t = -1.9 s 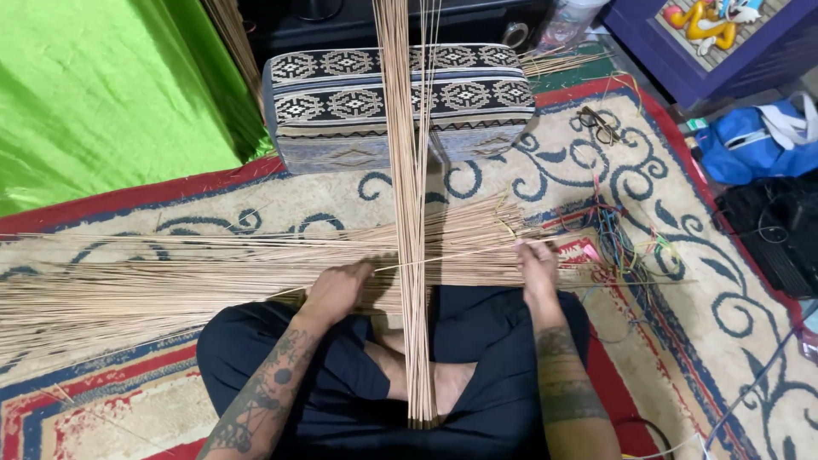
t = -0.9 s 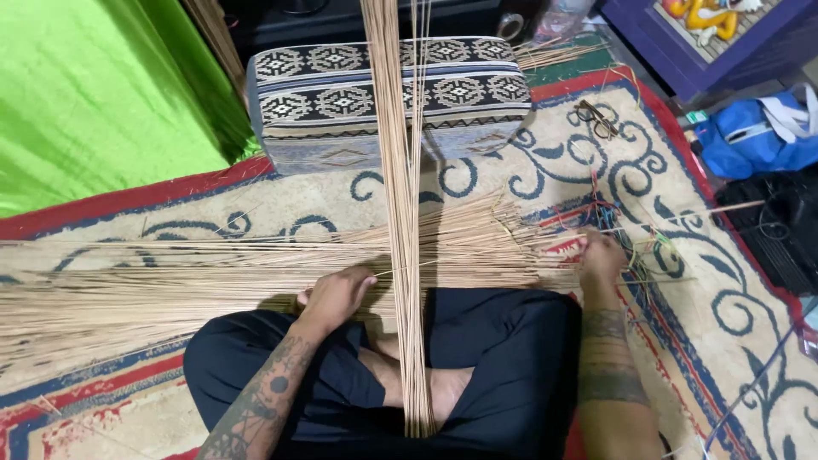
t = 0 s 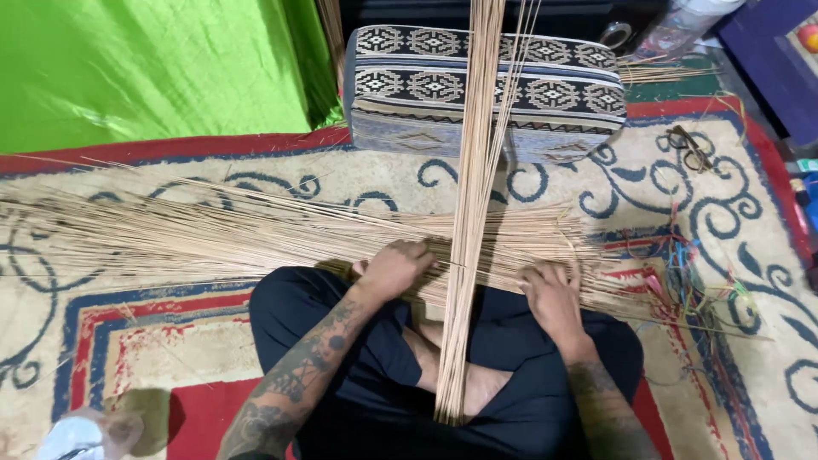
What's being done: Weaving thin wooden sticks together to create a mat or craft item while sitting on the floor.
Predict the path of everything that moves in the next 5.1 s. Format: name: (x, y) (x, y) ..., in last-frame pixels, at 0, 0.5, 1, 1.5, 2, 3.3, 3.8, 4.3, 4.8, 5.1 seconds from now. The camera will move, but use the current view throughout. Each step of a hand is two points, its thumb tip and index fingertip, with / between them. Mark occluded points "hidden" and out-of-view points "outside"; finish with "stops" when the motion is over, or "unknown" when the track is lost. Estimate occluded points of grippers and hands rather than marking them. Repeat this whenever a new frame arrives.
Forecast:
single thin wooden stick: (358, 247) (300, 192) (334, 224) (301, 217) (331, 214) hidden hidden hidden hidden hidden
left hand: (429, 266)/(429, 264) (348, 214)/(351, 207) (431, 265)/(430, 258) (384, 245)/(384, 241) (412, 248)/(408, 244) (475, 308)/(465, 290) (475, 322)/(475, 310) (492, 334)/(472, 310) (412, 265)/(415, 263) (378, 239)/(380, 237)
right hand: (518, 285)/(522, 269) (489, 289)/(487, 284) (485, 291)/(486, 292) (506, 273)/(503, 264) (501, 284)/(495, 278) (466, 345)/(467, 332) (480, 296)/(486, 287) (474, 287)/(462, 286) (488, 281)/(491, 277) (502, 273)/(504, 265)

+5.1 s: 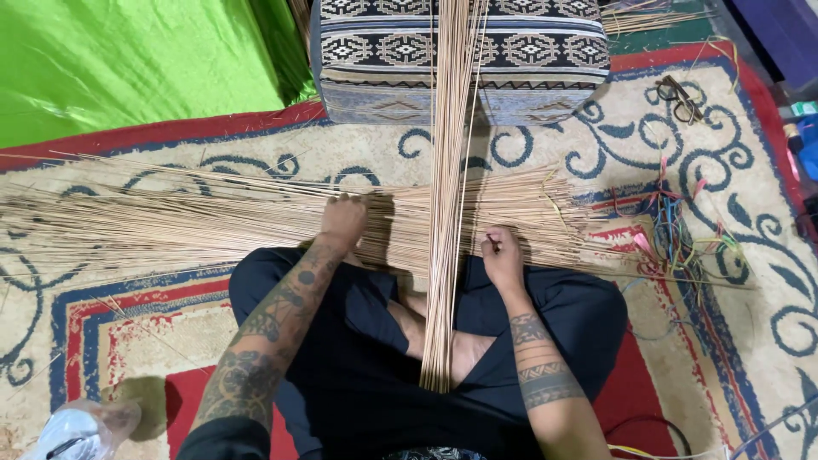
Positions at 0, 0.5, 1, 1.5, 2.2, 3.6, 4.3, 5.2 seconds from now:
single thin wooden stick: (326, 195) (274, 163) (399, 151) stops
single thin wooden stick: hidden hidden hidden (362, 222) (429, 220) (338, 233) (271, 235) (291, 248)
left hand: (358, 213)/(360, 211) (264, 187)/(271, 179) (270, 176)/(285, 166) (395, 236)/(417, 217) (422, 227)/(426, 221) (339, 238)/(339, 234) (336, 232)/(338, 233) (374, 261)/(378, 250)
right hand: (486, 239)/(487, 230) (490, 234)/(493, 227) (491, 232)/(492, 225) (484, 235)/(481, 228) (478, 237)/(469, 233) (552, 259)/(560, 240) (467, 250)/(469, 241) (515, 268)/(516, 265)

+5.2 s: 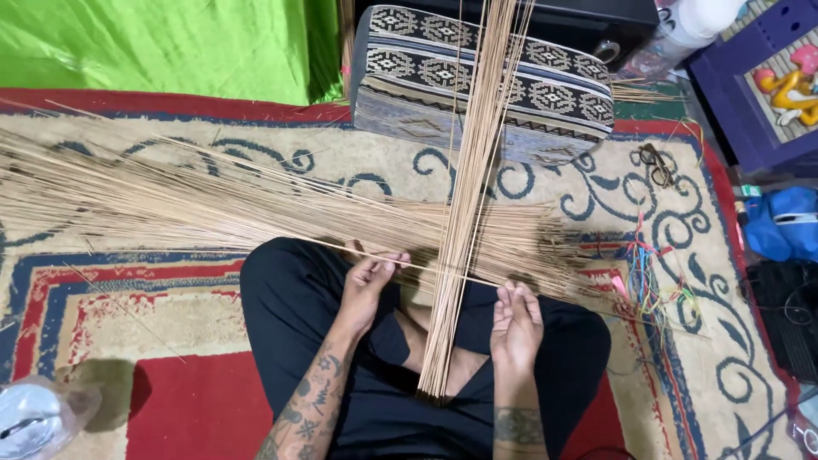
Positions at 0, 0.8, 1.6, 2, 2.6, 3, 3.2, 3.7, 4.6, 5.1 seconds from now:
single thin wooden stick: (307, 240) (276, 236) (277, 239) (280, 234) (304, 243) (305, 244) (289, 240) (291, 241) (301, 242) (306, 243)
right hand: (518, 291)/(519, 288) (456, 276)/(454, 266) (455, 272)/(452, 260) (444, 273)/(434, 261) (453, 274)/(450, 266) (449, 277)/(447, 263) (463, 277)/(463, 263) (481, 284)/(486, 273) (436, 297)/(433, 298) (505, 293)/(510, 287)

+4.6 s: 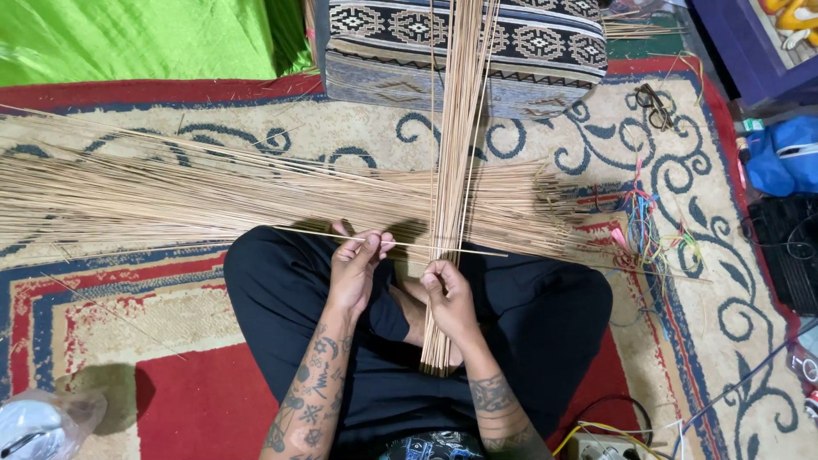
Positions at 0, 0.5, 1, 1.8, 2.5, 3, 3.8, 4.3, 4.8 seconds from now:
single thin wooden stick: (284, 229) (289, 230) (333, 231) (342, 210) (344, 215) (357, 228) (358, 222) (369, 226) (384, 229)
left hand: (377, 236)/(380, 230) (374, 234)/(377, 228) (399, 247)/(402, 242) (384, 224)/(397, 216) (375, 220)/(383, 212) (360, 208)/(378, 210) (349, 216)/(369, 213) (365, 218)/(391, 222) (379, 221)/(397, 232)
right hand: (431, 271)/(428, 272) (502, 260)/(506, 253) (483, 244)/(471, 235) (544, 245)/(537, 247) (559, 250)/(560, 241) (559, 252)/(556, 250) (552, 246)/(553, 238) (552, 238)/(551, 233) (511, 243)/(499, 240)

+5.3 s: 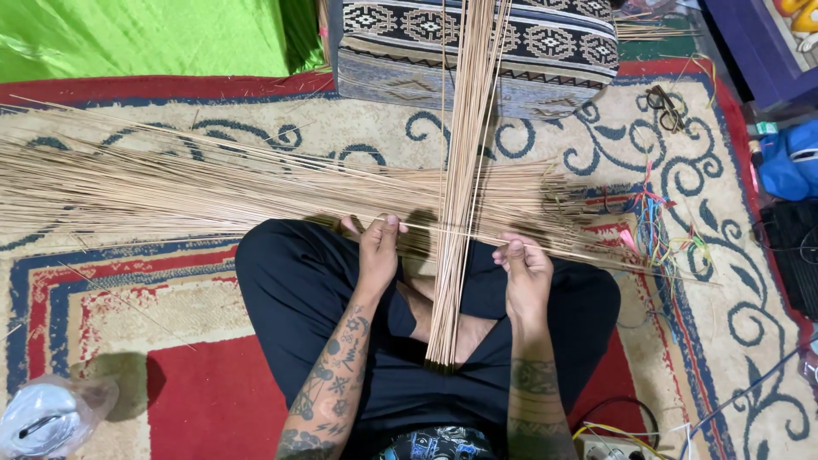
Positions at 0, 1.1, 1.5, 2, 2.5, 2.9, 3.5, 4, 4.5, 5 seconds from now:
single thin wooden stick: (396, 222) (411, 217) (411, 219) (421, 221) (423, 224) (436, 225) (450, 225) (451, 230) (452, 226) (455, 224)
left hand: (392, 212)/(409, 228) (399, 223)/(379, 202) (406, 226)/(379, 191) (416, 228)/(415, 203) (412, 222)/(416, 215) (406, 218)/(409, 213) (378, 204)/(385, 197) (405, 212)/(406, 212) (396, 209)/(398, 210) (391, 207)/(394, 210)
right hand: (517, 240)/(505, 235) (532, 240)/(526, 234) (531, 240)/(525, 234) (517, 240)/(512, 233) (515, 242)/(507, 240) (538, 241)/(531, 245) (557, 245)/(550, 238) (511, 237)/(506, 240) (502, 226)/(495, 225) (512, 226)/(508, 222)

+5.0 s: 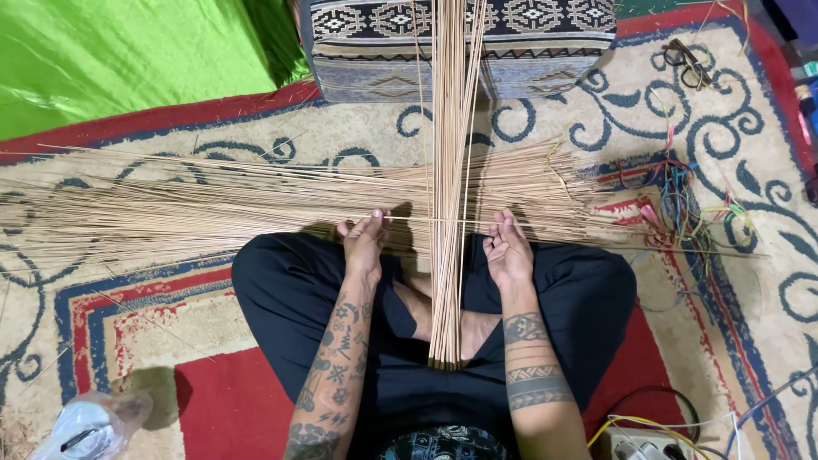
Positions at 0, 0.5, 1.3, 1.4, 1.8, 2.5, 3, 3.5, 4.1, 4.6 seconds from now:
left hand: (380, 209)/(385, 212) (384, 213)/(385, 216) (407, 226)/(410, 218) (400, 227)/(405, 221) (409, 226)/(419, 211) (413, 226)/(418, 218) (411, 227)/(417, 221) (394, 222)/(404, 221) (380, 215)/(388, 215) (379, 220)/(384, 217)
right hand: (507, 216)/(504, 212) (508, 217)/(503, 215) (495, 223)/(491, 235) (483, 235)/(495, 241) (485, 230)/(485, 216) (497, 228)/(490, 223) (525, 216)/(523, 212) (487, 225)/(487, 222) (502, 219)/(500, 212) (470, 234)/(470, 232)

